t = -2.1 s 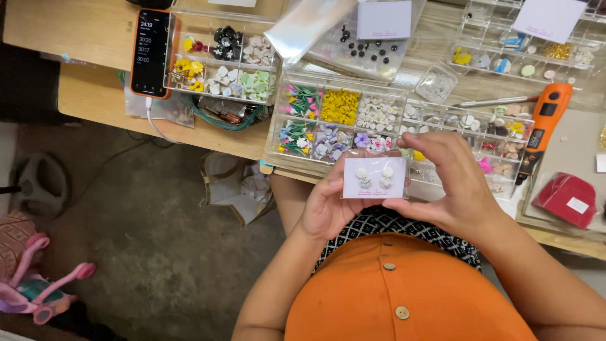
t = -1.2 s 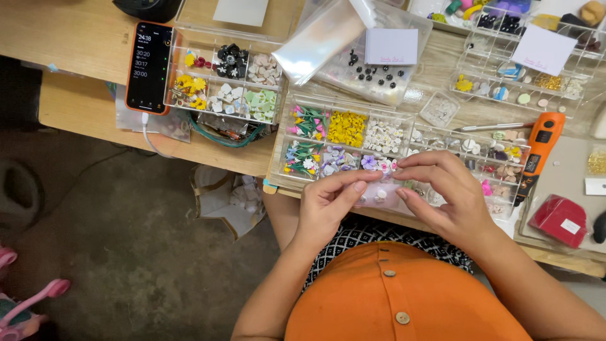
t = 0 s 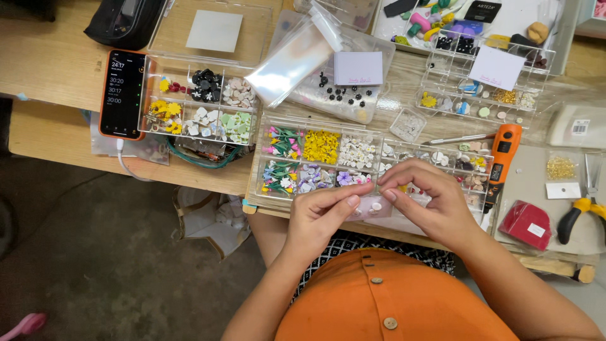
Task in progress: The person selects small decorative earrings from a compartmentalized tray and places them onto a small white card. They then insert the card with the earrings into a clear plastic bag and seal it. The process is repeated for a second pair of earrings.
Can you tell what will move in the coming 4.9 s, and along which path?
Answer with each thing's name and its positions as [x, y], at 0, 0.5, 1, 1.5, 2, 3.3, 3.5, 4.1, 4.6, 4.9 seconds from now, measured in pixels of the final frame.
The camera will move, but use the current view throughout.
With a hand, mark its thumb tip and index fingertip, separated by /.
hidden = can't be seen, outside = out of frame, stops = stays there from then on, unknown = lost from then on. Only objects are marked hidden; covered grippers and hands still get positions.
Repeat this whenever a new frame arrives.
earring card in clear plastic bag: [373, 206] [371, 216] [334, 229] [263, 247] [233, 262] [227, 259] [212, 263] [185, 281] [178, 284] [171, 298]
left hand: [359, 199]/[367, 188] [357, 212]/[366, 199] [308, 228]/[318, 211] [250, 278]/[217, 231] [223, 292]/[186, 254] [222, 285]/[190, 253] [208, 292]/[173, 261] [181, 308]/[150, 283] [172, 315]/[138, 290] [167, 330]/[130, 307]
right hand: [384, 190]/[384, 192] [382, 203]/[384, 203] [347, 210]/[350, 209] [269, 225]/[259, 205] [230, 242]/[222, 230] [232, 261]/[217, 236] [225, 281]/[203, 241] [191, 294]/[163, 270] [188, 298]/[160, 271] [183, 308]/[154, 285]

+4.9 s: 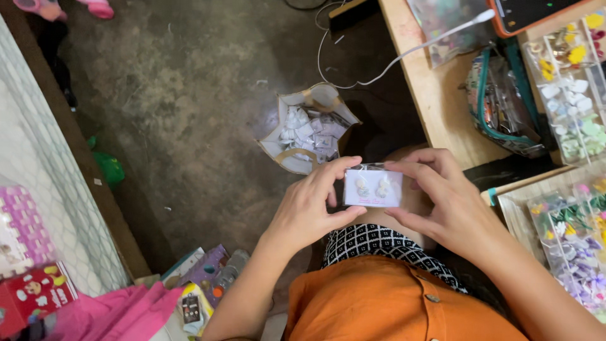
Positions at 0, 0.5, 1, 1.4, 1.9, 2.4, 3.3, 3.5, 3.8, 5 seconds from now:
earring card in clear plastic bag: [373, 188] [328, 162] [297, 132] hidden hidden hidden hidden hidden hidden hidden
left hand: [360, 212]/[357, 160] [308, 165]/[308, 153] [273, 156]/[265, 142] [320, 151]/[322, 140] [554, 206]/[554, 196] outside outside outside outside outside
right hand: [392, 214]/[388, 167] [356, 185]/[354, 139] [364, 172]/[359, 134] [380, 176]/[376, 142] [585, 250]/[586, 216] outside outside outside outside outside

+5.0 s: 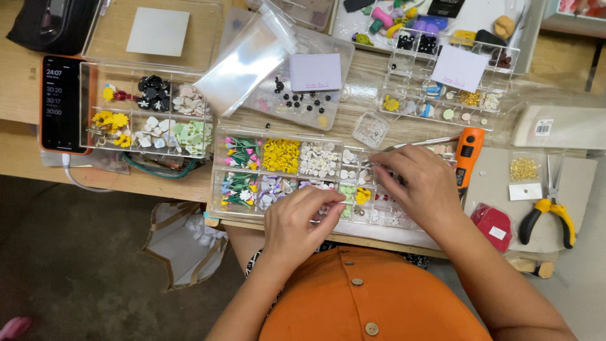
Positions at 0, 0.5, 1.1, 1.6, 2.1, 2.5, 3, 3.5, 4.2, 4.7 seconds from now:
small white card with pink lettering: [315, 72] [315, 72] [315, 72] [315, 72] [324, 69] [325, 73] [324, 72] [322, 63] [428, 185] [504, 237]
left hand: [340, 205]/[341, 199] [337, 207]/[338, 200] [331, 202]/[335, 194] [320, 167]/[326, 161] [310, 82]/[311, 72] [310, 91]/[309, 79] [310, 90]/[311, 77] [306, 71]/[306, 68] [430, 206]/[418, 199] [486, 231]/[484, 229]
right hand: [376, 168]/[375, 161] [370, 164]/[371, 160] [373, 167]/[373, 162] [364, 155]/[365, 150] [337, 95]/[337, 84] [338, 91]/[343, 83] [334, 81]/[345, 80] [352, 66]/[350, 49] [437, 187]/[431, 207] [519, 249]/[514, 240]

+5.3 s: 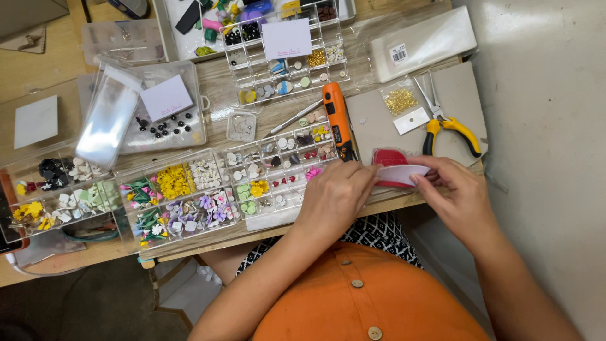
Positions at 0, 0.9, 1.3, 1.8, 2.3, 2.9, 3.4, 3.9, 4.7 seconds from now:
small white card with pink lettering: [401, 174] [392, 169] [387, 169] hidden hidden hidden hidden hidden hidden
wooden-handled needle tool: hidden hidden hidden hidden hidden hidden [344, 117] [344, 137] [352, 160]
left hand: [375, 180]/[374, 167] [379, 196]/[380, 180] [333, 185]/[329, 173] [337, 184]/[334, 176] [337, 176]/[335, 163] [348, 174]/[347, 125] [342, 173]/[339, 129] [347, 180]/[336, 131] [347, 190]/[336, 131]
right hand: [414, 177]/[409, 159] [405, 174]/[398, 151] [388, 163]/[381, 146] [362, 171]/[369, 169] [363, 167]/[359, 145] [359, 158]/[356, 149] [354, 156]/[360, 152] [356, 152]/[361, 148] [356, 174]/[364, 163]

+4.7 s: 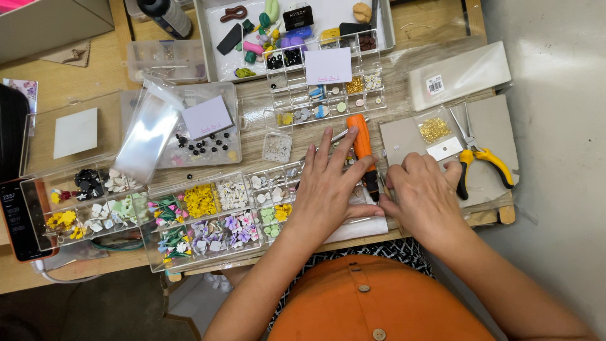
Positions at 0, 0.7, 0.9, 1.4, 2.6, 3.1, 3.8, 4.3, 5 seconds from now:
small white card with pink lettering: hidden hidden hidden [423, 191] [435, 198] [434, 193] stops
wooden-handled needle tool: [385, 186] [383, 192] [388, 191] [420, 211] [517, 179] [521, 182] [499, 198] stops
left hand: [383, 217]/[374, 159] [382, 218]/[377, 158] [377, 219]/[375, 157] [380, 215]/[379, 159] [410, 209]/[418, 183] [408, 207]/[410, 191] stops
right hand: [386, 198]/[395, 188] [383, 203]/[394, 199] [383, 193]/[398, 192] [395, 199]/[405, 194] [539, 154]/[484, 163] [492, 165]/[489, 203] [475, 177]/[450, 181] [476, 176]/[452, 192] [470, 176]/[452, 194]

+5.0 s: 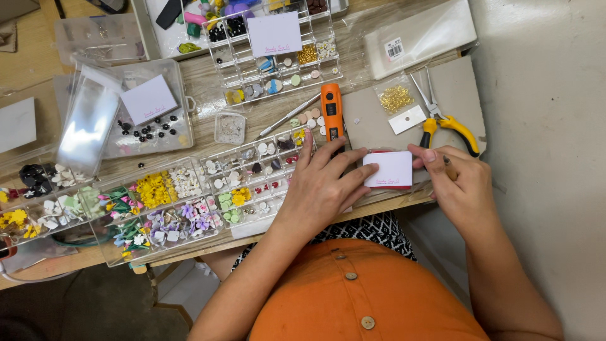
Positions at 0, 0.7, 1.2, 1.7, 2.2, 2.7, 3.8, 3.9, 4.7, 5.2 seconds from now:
small white card with pink lettering: [387, 169] [387, 171] [387, 172] [385, 173] [380, 173] [378, 172] [385, 173] [387, 173] [378, 174] [372, 169]
wooden-handled needle tool: [451, 170] [446, 164] [443, 161] [459, 142] [443, 140] [447, 146] [469, 173] [482, 160] [453, 155] [436, 184]
left hand: [371, 185]/[372, 166] [366, 183]/[369, 163] [368, 184]/[369, 164] [366, 185]/[369, 165] [369, 187]/[369, 167] [368, 185]/[367, 171] [373, 186]/[375, 172] [372, 184]/[374, 172] [361, 185]/[366, 175] [369, 204]/[384, 182]
right hand: [426, 147]/[411, 167] [409, 162]/[413, 154] [412, 158]/[424, 168] [500, 117]/[436, 115] [464, 115]/[415, 147] [449, 124]/[404, 155] [501, 159]/[442, 174] [522, 142]/[459, 159] [477, 129]/[427, 159] [438, 156]/[387, 181]

